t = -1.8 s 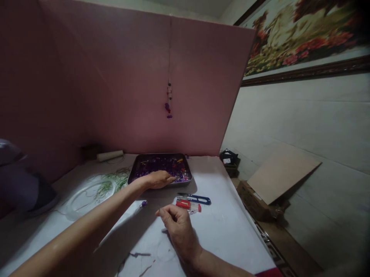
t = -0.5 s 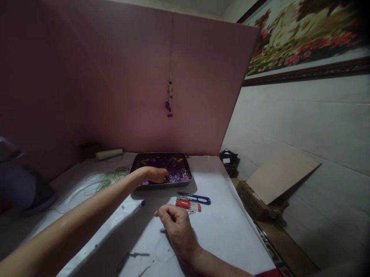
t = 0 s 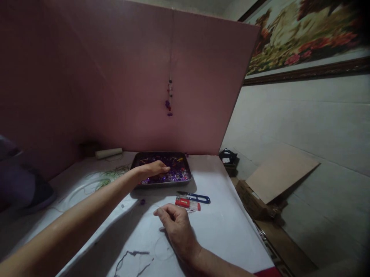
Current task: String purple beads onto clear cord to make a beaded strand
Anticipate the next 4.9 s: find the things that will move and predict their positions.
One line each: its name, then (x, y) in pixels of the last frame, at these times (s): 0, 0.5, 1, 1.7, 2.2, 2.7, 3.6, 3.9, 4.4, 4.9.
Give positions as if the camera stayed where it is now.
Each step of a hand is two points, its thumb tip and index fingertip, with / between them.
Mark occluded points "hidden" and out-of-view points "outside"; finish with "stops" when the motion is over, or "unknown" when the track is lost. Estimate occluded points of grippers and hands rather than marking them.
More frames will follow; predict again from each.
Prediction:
left hand: (174, 171)/(164, 175) (167, 165)/(163, 169) (165, 184)/(165, 184) (169, 161)/(168, 170) (164, 159)/(163, 164) (166, 179)/(171, 176) (171, 174)/(169, 174) (165, 176)/(168, 176) (169, 173)/(167, 174) (171, 175)/(171, 175)

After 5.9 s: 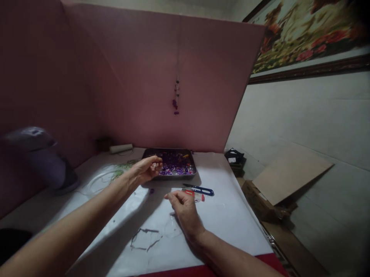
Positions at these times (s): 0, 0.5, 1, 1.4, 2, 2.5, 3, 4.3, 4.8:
clear beading cord: (169, 219) (165, 216) (160, 221) (159, 223) (160, 226) (160, 227) (161, 227) (159, 228) (159, 222)
small clear bead: hidden hidden (151, 208) (153, 210) (154, 212) (154, 215) (154, 216) (157, 220) hidden
left hand: (162, 161)/(158, 162) (152, 198)/(147, 201) (152, 209)/(150, 209) (153, 212)/(152, 209) (153, 216)/(156, 210) (154, 217)/(155, 211) (154, 218)/(156, 212) (155, 222)/(156, 220) (155, 210)/(149, 213)
right hand: (169, 195)/(165, 200) (167, 195)/(165, 200) (163, 212)/(162, 216) (161, 216)/(161, 222) (162, 219)/(164, 228) (162, 221)/(163, 229) (163, 220)/(163, 227) (160, 222)/(161, 229) (165, 214)/(161, 221)

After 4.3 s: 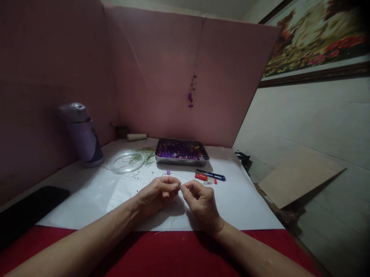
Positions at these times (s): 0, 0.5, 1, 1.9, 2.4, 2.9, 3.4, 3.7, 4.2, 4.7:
clear beading cord: (182, 192) (181, 188) (185, 179) (184, 198) (189, 190) (186, 195) (186, 197) (186, 195) (185, 197) (184, 198)
left hand: (179, 186)/(179, 186) (178, 178)/(172, 181) (178, 174)/(175, 178) (171, 179)/(172, 176) (175, 177)/(177, 180) (177, 180)/(177, 181) (178, 184)/(179, 180) (179, 184)/(179, 182) stops
right hand: (182, 188)/(182, 195) (188, 181)/(182, 188) unknown

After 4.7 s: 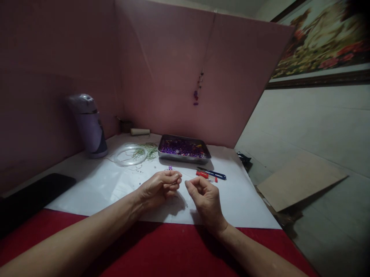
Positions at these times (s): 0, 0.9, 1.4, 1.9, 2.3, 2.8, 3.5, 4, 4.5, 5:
clear beading cord: (186, 192) (184, 192) (185, 190) (187, 179) (186, 187) (188, 193) (187, 194) (187, 194) (186, 194) (184, 189)
left hand: (182, 178)/(181, 178) (183, 182)/(181, 181) (185, 181)/(179, 184) (182, 170)/(178, 173) (185, 172)/(181, 175) (178, 173)/(179, 175) (182, 180)/(182, 177) (183, 179)/(182, 177) (184, 182)/(183, 181) (185, 179)/(178, 183)
right hand: (186, 183)/(189, 190) (185, 184)/(186, 191) (184, 184)/(185, 192) (196, 174)/(190, 177) (187, 180)/(188, 185) (189, 180)/(191, 186) (187, 183)/(191, 191) (188, 184)/(191, 192) (187, 185)/(190, 193) (189, 181)/(187, 190)

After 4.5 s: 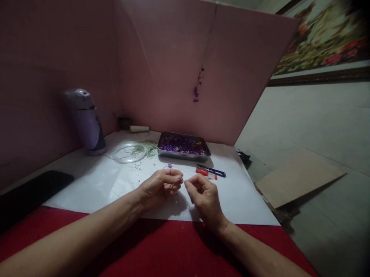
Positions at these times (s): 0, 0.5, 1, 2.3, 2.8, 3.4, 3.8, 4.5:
clear beading cord: (186, 192) (184, 186) (185, 181) (185, 190) stops
small clear bead: hidden hidden hidden (178, 172) (180, 176) (181, 175) (181, 176) (183, 178)
left hand: (184, 180)/(182, 178) (185, 177)/(178, 180) (186, 171)/(183, 176) (177, 173)/(179, 172) (181, 177)/(180, 176) (182, 178)/(181, 176) (181, 180)/(181, 178) (185, 178)/(176, 181)
right hand: (186, 182)/(189, 190) (189, 178)/(186, 187) (189, 175)/(185, 179) (187, 179)/(189, 184) (186, 181)/(188, 186) stops

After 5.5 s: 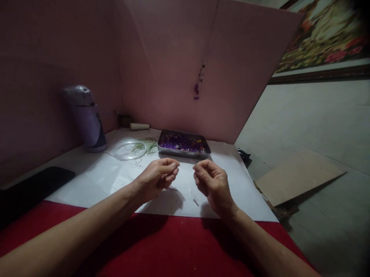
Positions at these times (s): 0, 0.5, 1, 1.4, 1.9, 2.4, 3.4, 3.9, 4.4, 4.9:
clear beading cord: (191, 183) (197, 178) (194, 180) (193, 181) (190, 184) (188, 188) (187, 189) (187, 189) (186, 188) (185, 185)
small clear bead: hidden hidden hidden (187, 184) (183, 172) (181, 173) (182, 174) (183, 176) stops
left hand: (181, 166)/(178, 167) (191, 177)/(197, 192) (192, 190)/(194, 192) (189, 187)/(187, 186) (180, 181)/(183, 171) (180, 181)/(181, 173) (183, 179)/(182, 173) (185, 177)/(184, 175) (185, 179)/(185, 174) (185, 177)/(184, 177)
right hand: (196, 166)/(197, 171) (204, 152)/(205, 160) (203, 156)/(205, 163) (204, 159)/(206, 164) (192, 171)/(195, 178) (187, 178)/(192, 187) (187, 179)/(192, 188) (187, 179)/(192, 189) (186, 179)/(190, 188) (186, 179)/(187, 176)

